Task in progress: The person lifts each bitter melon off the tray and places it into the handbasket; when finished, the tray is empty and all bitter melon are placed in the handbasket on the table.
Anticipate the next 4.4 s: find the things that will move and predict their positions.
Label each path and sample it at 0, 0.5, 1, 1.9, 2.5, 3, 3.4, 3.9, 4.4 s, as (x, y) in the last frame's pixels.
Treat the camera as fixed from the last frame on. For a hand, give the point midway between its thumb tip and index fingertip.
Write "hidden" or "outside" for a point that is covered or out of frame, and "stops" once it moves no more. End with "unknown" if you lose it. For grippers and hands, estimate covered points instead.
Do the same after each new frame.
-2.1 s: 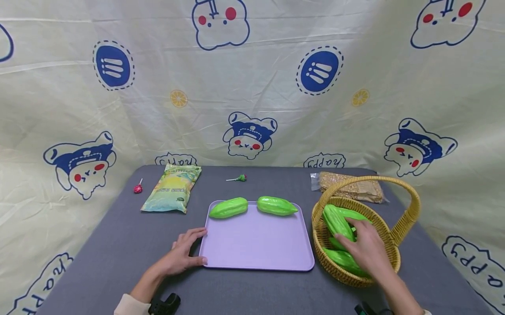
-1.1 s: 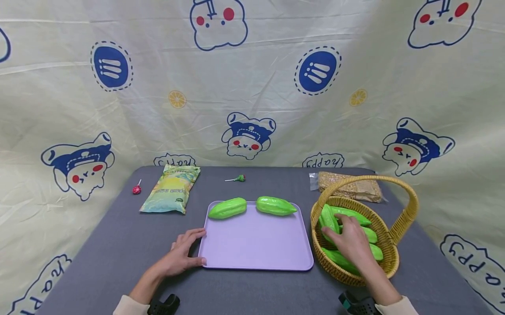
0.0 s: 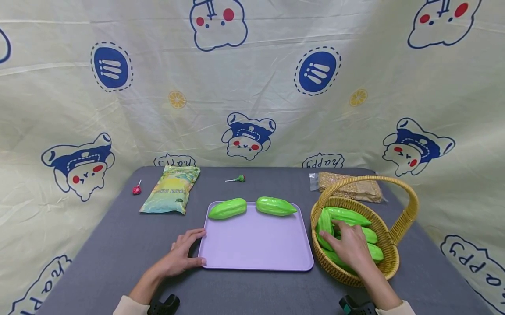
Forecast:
right hand: (334, 224) (335, 224) (337, 225) (302, 232) (270, 227) (256, 220) (249, 216) (243, 210) (239, 207)

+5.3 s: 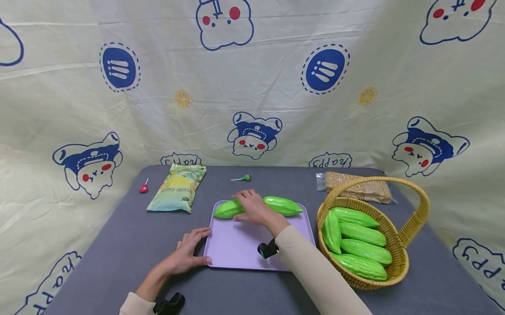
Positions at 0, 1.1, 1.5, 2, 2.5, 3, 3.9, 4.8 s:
green bitter melon: (232, 209) (231, 220) (233, 222) (240, 222) (258, 227) (281, 231) (350, 231) (357, 219)
right hand: (242, 206) (244, 218) (245, 221) (254, 222) (269, 225) (293, 231) (361, 231) (372, 215)

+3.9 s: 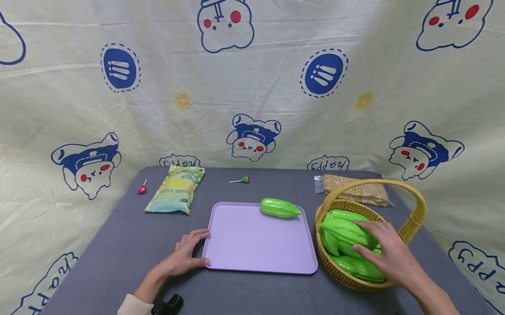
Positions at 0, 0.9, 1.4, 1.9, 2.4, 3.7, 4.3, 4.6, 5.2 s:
green bitter melon: (348, 233) (355, 220) (356, 219) (357, 218) (357, 218) stops
right hand: (359, 232) (369, 216) (370, 216) (370, 217) (369, 216) (317, 231) (286, 221) (281, 212) (278, 203)

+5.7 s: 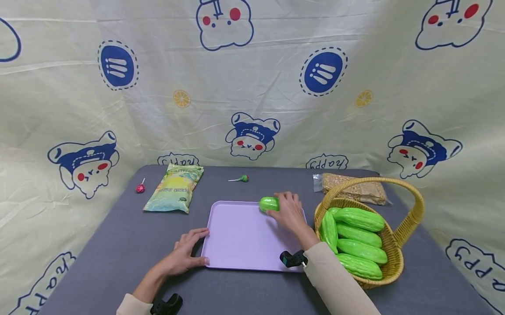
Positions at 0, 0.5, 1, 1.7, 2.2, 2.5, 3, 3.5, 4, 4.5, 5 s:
green bitter melon: (279, 206) (279, 207) (275, 210) (270, 211) (273, 218) (283, 221) (312, 227) (338, 232) (355, 236) (357, 234) (357, 231)
right hand: (279, 201) (280, 203) (278, 207) (273, 209) (277, 215) (288, 218) (315, 224) (342, 231) (360, 234) (363, 232) (365, 229)

